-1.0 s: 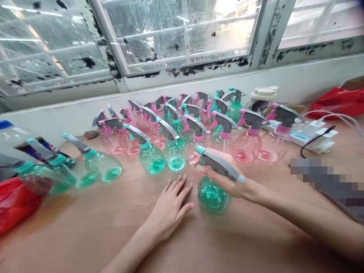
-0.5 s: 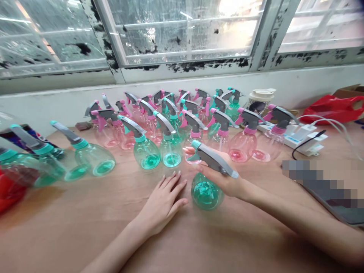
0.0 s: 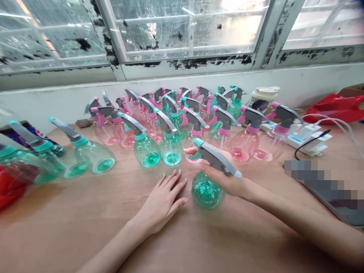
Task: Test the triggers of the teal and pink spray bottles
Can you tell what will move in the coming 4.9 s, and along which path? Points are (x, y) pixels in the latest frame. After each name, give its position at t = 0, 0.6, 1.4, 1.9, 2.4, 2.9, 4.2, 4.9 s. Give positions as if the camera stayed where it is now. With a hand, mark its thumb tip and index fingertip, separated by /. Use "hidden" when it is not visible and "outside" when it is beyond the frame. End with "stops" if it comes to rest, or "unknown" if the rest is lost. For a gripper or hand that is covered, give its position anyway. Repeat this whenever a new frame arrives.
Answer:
right hand: (196, 166)/(189, 155) (198, 164)/(205, 169) (198, 170)/(189, 155) (199, 168)/(191, 157) (196, 168)/(199, 168) (197, 170)/(190, 154) (196, 171)/(195, 167) (197, 172)/(191, 157)

